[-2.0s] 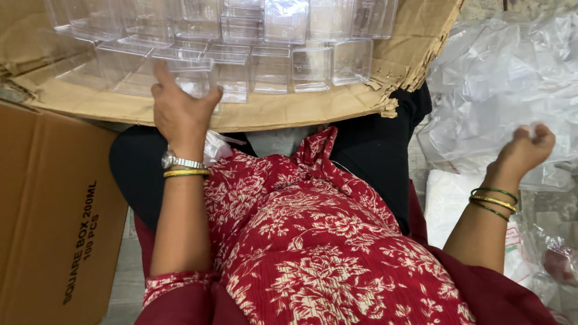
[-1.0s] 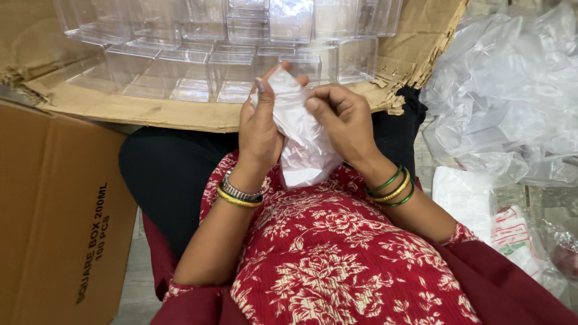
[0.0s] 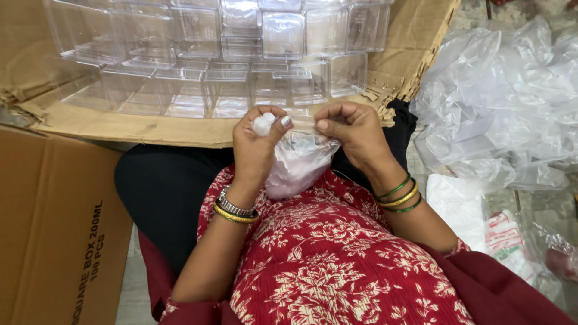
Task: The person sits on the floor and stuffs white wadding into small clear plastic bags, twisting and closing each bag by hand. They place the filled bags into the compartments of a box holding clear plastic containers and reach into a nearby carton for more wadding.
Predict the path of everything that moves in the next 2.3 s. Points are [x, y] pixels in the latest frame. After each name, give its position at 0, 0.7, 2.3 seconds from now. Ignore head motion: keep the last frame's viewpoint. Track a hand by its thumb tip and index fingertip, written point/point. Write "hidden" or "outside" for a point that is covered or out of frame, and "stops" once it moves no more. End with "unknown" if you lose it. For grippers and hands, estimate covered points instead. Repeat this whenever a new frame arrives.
bunch of thin plastic bags: [294, 158] [309, 153] [309, 174]
clear square plastic container: [296, 88] [296, 88] [378, 164]
left hand: [288, 121]/[283, 118] [278, 96]/[281, 103] [304, 116]/[299, 120]
right hand: [325, 123]/[322, 115] [339, 89]/[340, 84] [381, 147]/[371, 136]

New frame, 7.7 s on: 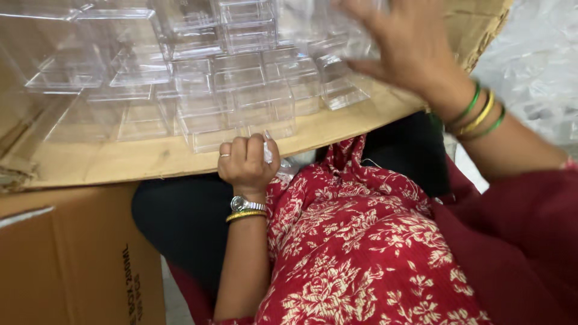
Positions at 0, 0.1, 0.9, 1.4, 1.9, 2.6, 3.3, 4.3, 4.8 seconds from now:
bunch of thin plastic bags: [278, 162] [281, 163] [325, 150] [344, 167] [346, 164] [348, 165] [336, 132] [340, 159] [323, 139]
clear square plastic container: [325, 23] [346, 61] [358, 87] [358, 87] [358, 87] [358, 87] [350, 92] [369, 162] [374, 217]
single clear plastic bag: hidden hidden hidden hidden hidden hidden hidden [350, 158] [335, 203]
left hand: [264, 133]/[260, 140] [265, 132]/[259, 137] [297, 115]/[292, 85] [344, 136]/[332, 117] [324, 118]/[320, 114] [310, 111]/[316, 117] [320, 81]/[304, 69] [336, 111]/[327, 118] [336, 117]/[330, 125]
right hand: [351, 65]/[340, 4] [356, 97]/[336, 53] [339, 124]/[337, 101] [353, 137]/[350, 128] [361, 107]/[351, 118] [403, 73]/[393, 79] [370, 74]/[361, 51] [373, 116]/[364, 123] [379, 152]/[354, 155]

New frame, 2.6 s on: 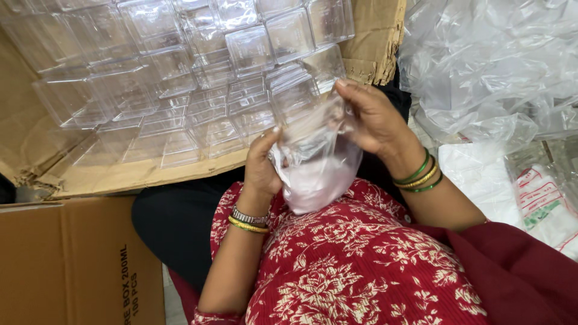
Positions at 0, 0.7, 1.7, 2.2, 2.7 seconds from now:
bunch of thin plastic bags: [314, 172] [306, 144] [305, 167] [295, 152] [317, 168]
clear square plastic container: [298, 104] [302, 107] [323, 164] [324, 212] [466, 95]
single clear plastic bag: hidden hidden [315, 165] [307, 208] [460, 97]
left hand: [276, 128]/[283, 133] [282, 103]/[270, 95] [290, 124]/[286, 131] [303, 131]/[301, 139] [301, 137]/[293, 117]
right hand: [346, 86]/[339, 92] [329, 92]/[317, 74] [333, 127]/[326, 133] [335, 156]/[318, 162] [506, 86]/[507, 84]

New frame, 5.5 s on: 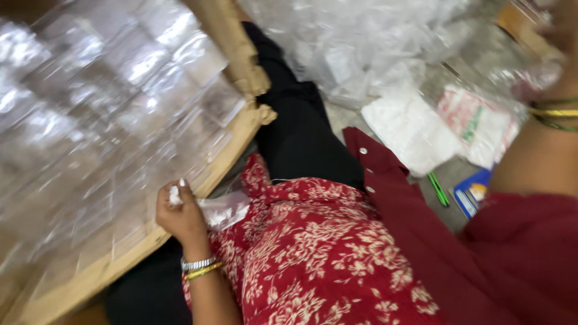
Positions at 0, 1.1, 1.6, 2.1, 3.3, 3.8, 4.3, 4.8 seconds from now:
bunch of thin plastic bags: [217, 208] [219, 192] [226, 184] [230, 185] [198, 211] [252, 200] [247, 191] [247, 196]
left hand: [183, 181]/[182, 184] [191, 192]/[175, 188] [202, 181]/[182, 181] [201, 182]/[184, 180] [179, 199]/[164, 194] [221, 177]/[209, 161] [224, 179]/[201, 165] [226, 181]/[206, 181]

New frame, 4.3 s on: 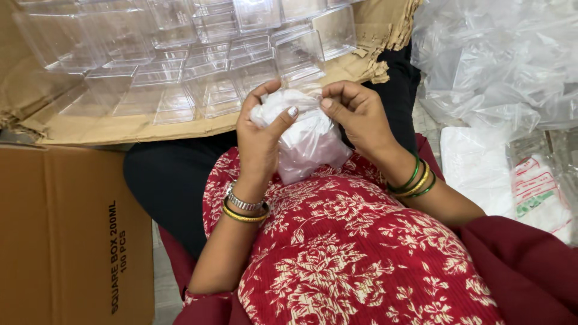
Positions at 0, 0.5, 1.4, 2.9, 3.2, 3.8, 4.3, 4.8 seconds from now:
bunch of thin plastic bags: [305, 135] [307, 140] [291, 145] [294, 144] [304, 134] [303, 132] [296, 129] [275, 139]
clear square plastic container: [257, 79] [257, 79] [257, 79] [342, 172] [466, 76] [470, 65] hidden hidden
single clear plastic bag: hidden hidden hidden [337, 169] [461, 82] [465, 70] hidden hidden
left hand: [295, 111]/[281, 85] [294, 114]/[276, 103] [247, 108]/[251, 109] [287, 93]/[285, 100] [292, 102]/[282, 82] [293, 106]/[293, 94] [294, 104]/[287, 95] [269, 116]/[258, 116]
right hand: [323, 102]/[320, 95] [326, 105]/[324, 66] [306, 90]/[311, 85] [333, 121]/[326, 126] [538, 44]/[527, 53] [483, 60]/[524, 54] [444, 36]/[452, 29] [304, 100]/[306, 92]

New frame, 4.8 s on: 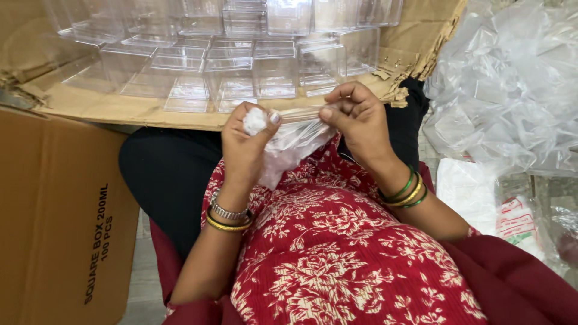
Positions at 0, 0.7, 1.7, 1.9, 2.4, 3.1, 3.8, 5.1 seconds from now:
bunch of thin plastic bags: [284, 144] [283, 166] [261, 147] [283, 153] [291, 166] [303, 137] [267, 139] [230, 142]
clear square plastic container: [322, 70] [309, 137] [258, 83] [272, 94] [344, 133] [528, 89] hidden hidden
single clear plastic bag: hidden hidden [243, 80] [260, 93] [341, 133] [524, 89] hidden hidden
left hand: [282, 121]/[271, 119] [264, 118]/[273, 129] [234, 94]/[235, 102] [245, 100]/[255, 106] [298, 113]/[300, 122] [305, 108]/[310, 96] [260, 116]/[248, 103] [183, 105]/[187, 107]
right hand: [320, 112]/[324, 104] [324, 100]/[315, 114] [298, 85]/[288, 61] [309, 84]/[299, 70] [335, 117]/[318, 99] [551, 90]/[563, 96] [294, 105]/[296, 99] [250, 66]/[253, 59]

